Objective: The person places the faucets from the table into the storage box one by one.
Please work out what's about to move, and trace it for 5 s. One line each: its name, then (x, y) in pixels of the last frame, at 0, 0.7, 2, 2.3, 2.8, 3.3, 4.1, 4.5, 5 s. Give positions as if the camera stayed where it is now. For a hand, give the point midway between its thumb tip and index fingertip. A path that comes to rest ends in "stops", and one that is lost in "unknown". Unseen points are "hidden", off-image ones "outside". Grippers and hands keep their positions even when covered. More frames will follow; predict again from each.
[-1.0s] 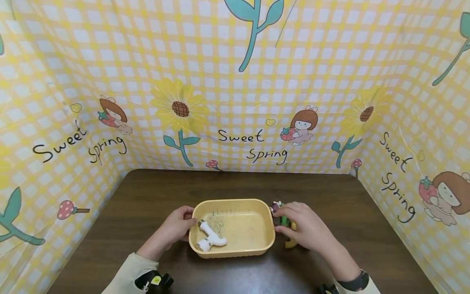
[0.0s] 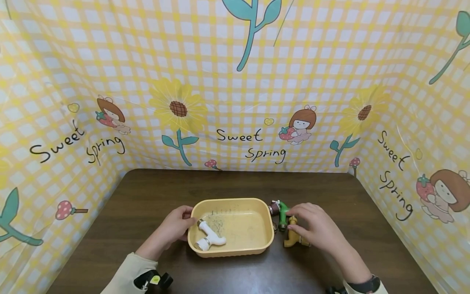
right hand: (278, 220) (285, 222) (291, 228) (292, 229) (292, 230) (291, 233) (293, 236) stops

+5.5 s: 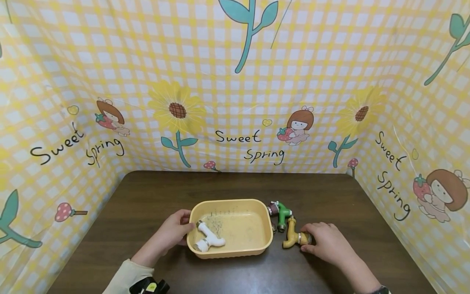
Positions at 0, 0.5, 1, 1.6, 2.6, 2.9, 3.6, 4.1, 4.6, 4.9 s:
yellow faucet: (294, 237) (294, 236) (295, 235) (295, 232) (295, 226) (294, 224) (293, 219) (293, 216) (291, 212) (289, 211)
right hand: (291, 239) (292, 239) (292, 237) (293, 233) (293, 227) (294, 224) (293, 219) (291, 216) (289, 212) (288, 212)

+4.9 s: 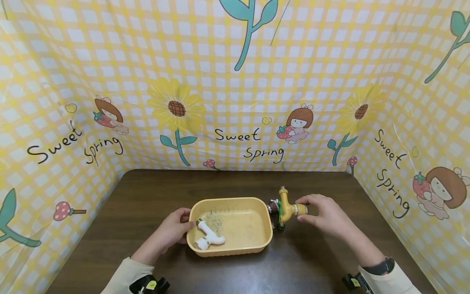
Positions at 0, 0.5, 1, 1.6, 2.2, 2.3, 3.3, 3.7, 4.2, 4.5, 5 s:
yellow faucet: (289, 209) (286, 207) (283, 205) (277, 202) (273, 200) (271, 201) (261, 205) (258, 206) (254, 207) (251, 208) (246, 209)
right hand: (288, 210) (285, 208) (282, 205) (277, 203) (272, 201) (271, 202) (261, 204) (257, 205) (253, 206) (251, 206) (245, 207)

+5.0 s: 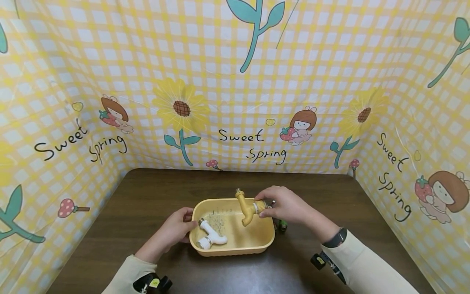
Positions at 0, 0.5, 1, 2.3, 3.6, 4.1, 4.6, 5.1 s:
yellow faucet: (249, 209) (245, 211) (242, 213) (237, 217) (233, 221) (231, 223) (231, 226) (232, 229)
right hand: (248, 208) (244, 208) (241, 210) (235, 214) (232, 219) (231, 221) (231, 223) (231, 225)

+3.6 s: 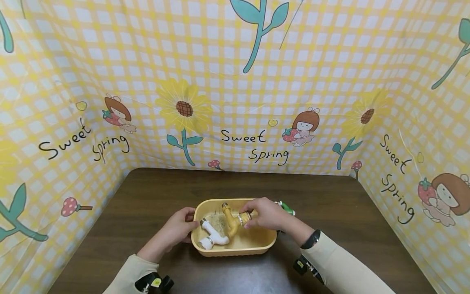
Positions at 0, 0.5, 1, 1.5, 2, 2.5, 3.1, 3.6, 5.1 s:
yellow faucet: (235, 221) (233, 223) (233, 226) (234, 229) (233, 231) stops
right hand: (234, 219) (232, 221) (233, 223) (233, 225) (233, 227) (232, 229) (232, 231) (233, 232) (235, 225)

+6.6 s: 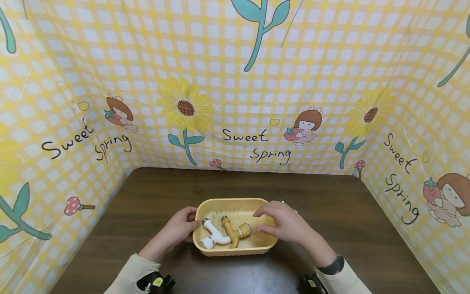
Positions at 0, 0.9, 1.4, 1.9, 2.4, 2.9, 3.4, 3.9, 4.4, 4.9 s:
right hand: (247, 222) (259, 221) (265, 217) (271, 213) (276, 209) (279, 207) (282, 206) (284, 206) stops

